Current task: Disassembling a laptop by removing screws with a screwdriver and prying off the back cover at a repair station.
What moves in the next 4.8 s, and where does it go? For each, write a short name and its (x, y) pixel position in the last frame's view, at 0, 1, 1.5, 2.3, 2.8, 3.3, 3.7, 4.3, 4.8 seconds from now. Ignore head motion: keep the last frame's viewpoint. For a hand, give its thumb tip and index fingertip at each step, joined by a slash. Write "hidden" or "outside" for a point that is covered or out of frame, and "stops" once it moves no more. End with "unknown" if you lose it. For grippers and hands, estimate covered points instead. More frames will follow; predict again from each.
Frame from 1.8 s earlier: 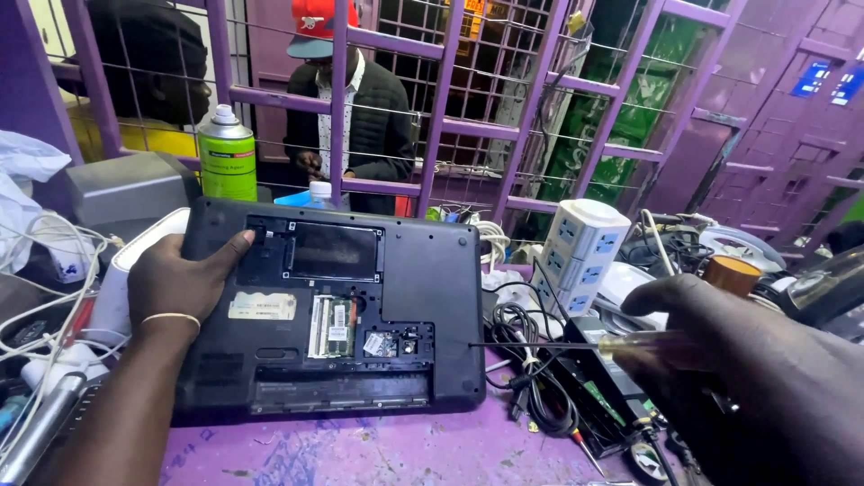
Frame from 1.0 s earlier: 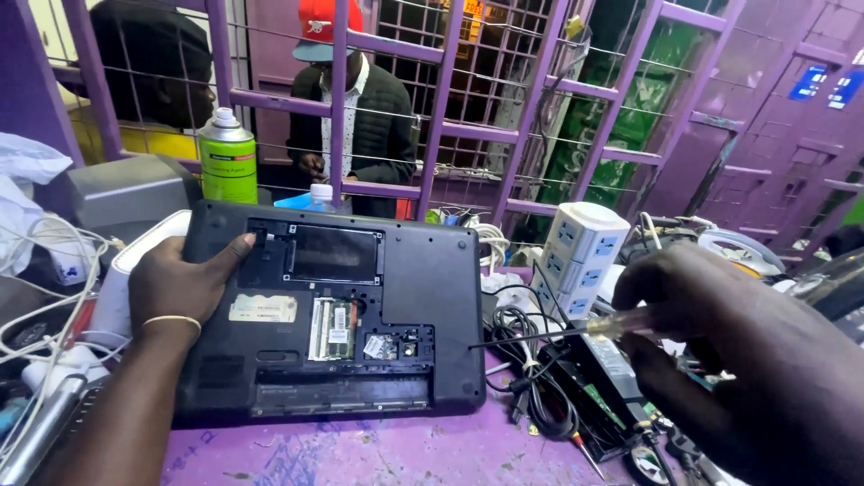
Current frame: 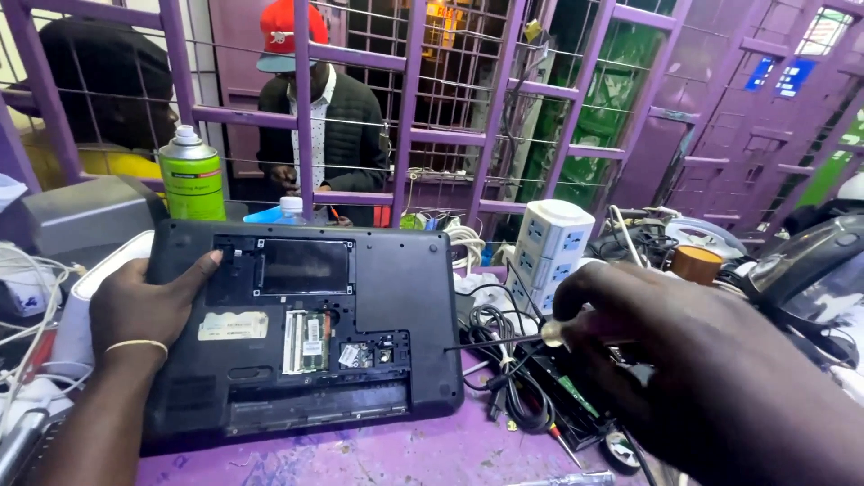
black laptop: (304, 328) (302, 329) (298, 329) (296, 327) (296, 323) (287, 320) (292, 322) stops
long screwdriver with clear pink handle: (556, 332) (567, 326) (569, 340) (639, 369) (647, 376) (649, 383) (592, 393) (584, 361) (573, 358)
left hand: (218, 254)/(188, 285) (218, 252)/(182, 293) (215, 251)/(185, 280) (209, 246)/(182, 258) (206, 243)/(183, 247) (201, 243)/(179, 237) (206, 242)/(188, 245) (208, 246)/(181, 264) (207, 244)/(180, 261)
right hand: (567, 335)/(570, 331) (575, 333)/(585, 321) (584, 341)/(585, 318) (662, 387)/(652, 382) (670, 397)/(655, 384) (662, 403)/(654, 396) (607, 443)/(599, 403) (603, 382)/(607, 337) (592, 377)/(596, 347)

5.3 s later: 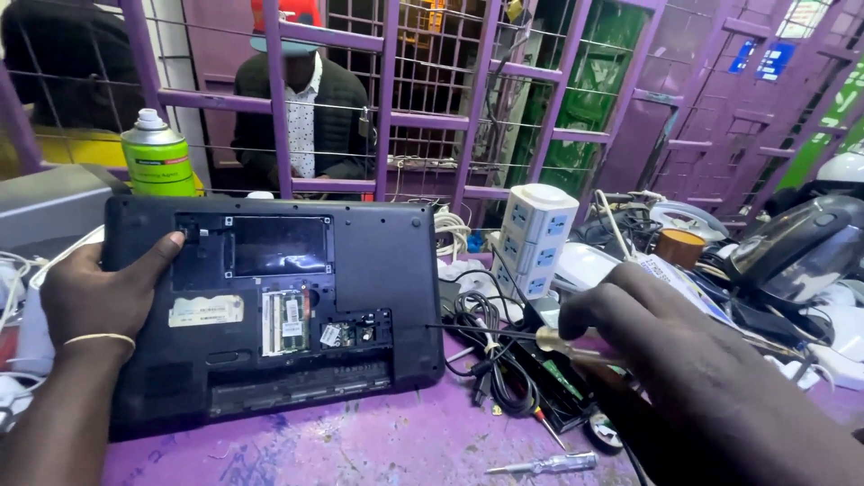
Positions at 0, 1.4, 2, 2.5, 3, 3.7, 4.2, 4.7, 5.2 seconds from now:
black laptop: (275, 309) (277, 307) (276, 309) (271, 312) (260, 311) (277, 295) (262, 333) (240, 392) (228, 417)
long screwdriver with clear pink handle: (549, 339) (558, 339) (563, 354) (659, 372) (660, 416) (460, 421) (460, 429) (459, 439) (459, 451)
left hand: (178, 236)/(150, 257) (179, 237)/(149, 265) (177, 235)/(148, 258) (174, 234)/(149, 246) (170, 235)/(184, 235) (154, 225)/(129, 205) unknown
right hand: (569, 364)/(572, 330) (565, 346)/(577, 290) (596, 385)/(579, 365) (686, 395)/(673, 375) (680, 441)/(681, 399) (454, 380)/(418, 390) unknown

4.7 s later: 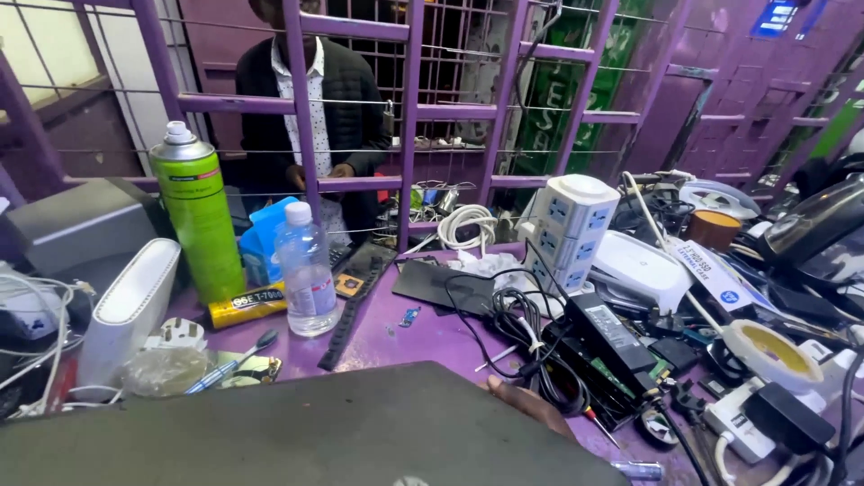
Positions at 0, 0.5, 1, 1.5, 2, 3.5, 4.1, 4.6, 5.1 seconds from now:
black laptop: (317, 439) (316, 475) (334, 370) (330, 359) (319, 365) (351, 411) stops
long screwdriver with clear pink handle: (521, 453) (527, 469) (571, 421) (539, 377) (516, 354) (550, 339) (502, 282) (476, 278) (481, 273)
left hand: (525, 447)/(410, 376) (198, 369)/(101, 287) (178, 349)/(155, 331) (201, 269)/(178, 284) (228, 272)/(190, 298) (279, 377)/(259, 368) (448, 407)/(466, 377) (452, 406)/(466, 404) (454, 409)/(449, 413)
right hand: (486, 438)/(463, 440) (511, 360)/(475, 406) (516, 310)/(516, 331) (477, 326)/(473, 305) (465, 326)/(460, 324) (516, 281)/(507, 281) (522, 210)/(506, 155) (483, 210)/(468, 163) (487, 236)/(478, 190)

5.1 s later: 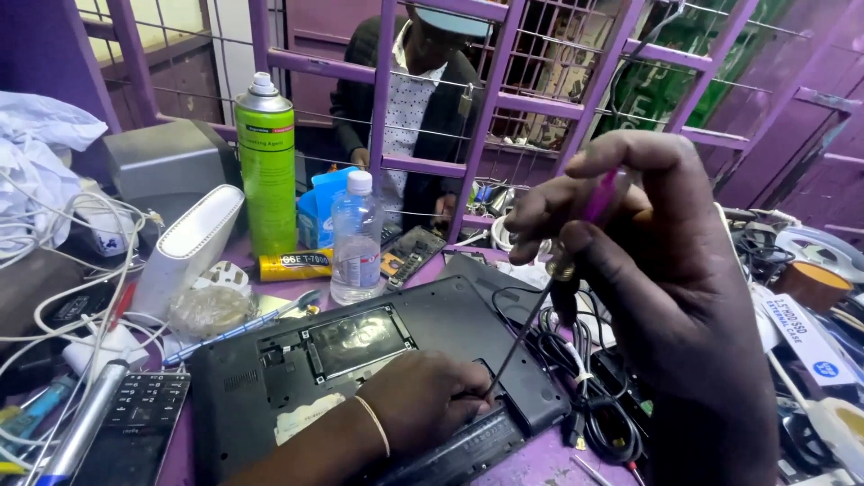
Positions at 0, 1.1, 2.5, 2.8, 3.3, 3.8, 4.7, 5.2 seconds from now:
black laptop: (374, 382) (378, 380) (373, 378) (376, 376) (377, 375) (380, 380) (420, 401) (469, 389)
long screwdriver with clear pink handle: (560, 267) (561, 254) (576, 253) (572, 251) (563, 258) (557, 244) (582, 287) (627, 263)
left hand: (483, 408)/(476, 411) (495, 406)/(469, 401) (455, 418)/(480, 409) (463, 416)/(481, 417) (458, 416)/(478, 419) (470, 421)/(475, 423) (465, 427)/(472, 427) (482, 415)/(463, 414)
right hand: (575, 228)/(576, 174) (559, 188)/(608, 112) (580, 212)/(603, 128) (573, 210)/(596, 131) (564, 237)/(576, 149) (590, 200)/(580, 130) (602, 262)/(561, 162) (598, 235)/(593, 151)

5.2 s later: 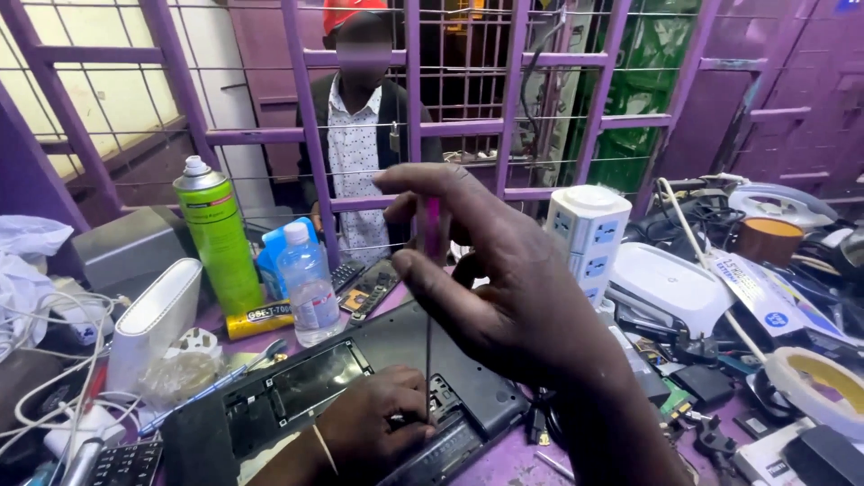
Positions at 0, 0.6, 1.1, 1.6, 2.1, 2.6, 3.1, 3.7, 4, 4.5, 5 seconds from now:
black laptop: (342, 409) (352, 400) (353, 397) (421, 339) (421, 339) (421, 339) (421, 339) (341, 464) (315, 482) outside (273, 476)
long screwdriver with clear pink handle: (431, 277) (464, 272) (493, 258) (525, 235) (538, 239) (546, 233) (525, 251) (447, 334) (508, 345) (550, 428) (454, 424)
left hand: (436, 431)/(417, 433) (447, 422)/(433, 428) (434, 423)/(433, 425) (408, 382)/(420, 381) (379, 274)/(386, 279) (425, 266)/(442, 273) (430, 276)/(445, 273) outside/(363, 412) outside/(327, 441) outside/(295, 475) outside/(258, 474)
right hand: (396, 259)/(381, 191) (436, 249)/(439, 129) (467, 218)/(491, 104) (504, 196)/(540, 82) (519, 201)/(549, 88) (525, 198)/(549, 89) (499, 216)/(507, 105) (413, 288)/(386, 185) (503, 295)/(518, 172) (586, 372)/(603, 271) (481, 358)/(508, 253)

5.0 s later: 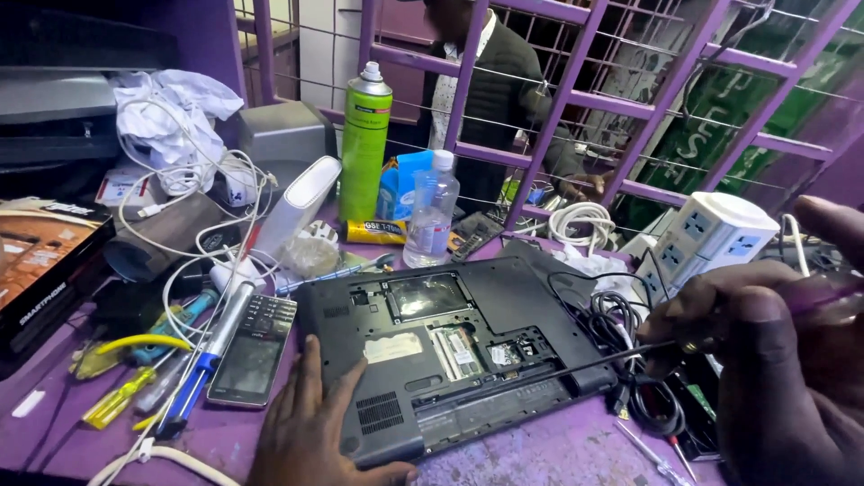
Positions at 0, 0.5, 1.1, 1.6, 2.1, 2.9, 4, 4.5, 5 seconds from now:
black laptop: (443, 348) (446, 342) (425, 357) (429, 352) (448, 343) (475, 331) (481, 281) (463, 289) (465, 290)
long screwdriver with clear pink handle: (682, 340) (620, 308) (577, 300) (718, 379) (616, 396) (617, 393) (634, 346) (624, 345) (624, 350)
left hand: (412, 475)/(362, 357) (404, 482)/(363, 364) outside/(357, 355) (387, 450)/(357, 358) (384, 413)/(330, 339) (327, 305)/(304, 292) (367, 202)/(383, 190) (355, 219)/(373, 204) (356, 223)/(372, 206)
right hand: (763, 284)/(800, 204) (667, 246)/(703, 171) (622, 220)/(640, 174) (664, 235)/(655, 236) (549, 300)/(556, 297) (557, 298)/(559, 301) (604, 259)/(606, 268) (591, 266)/(596, 269) (592, 267)/(597, 271)

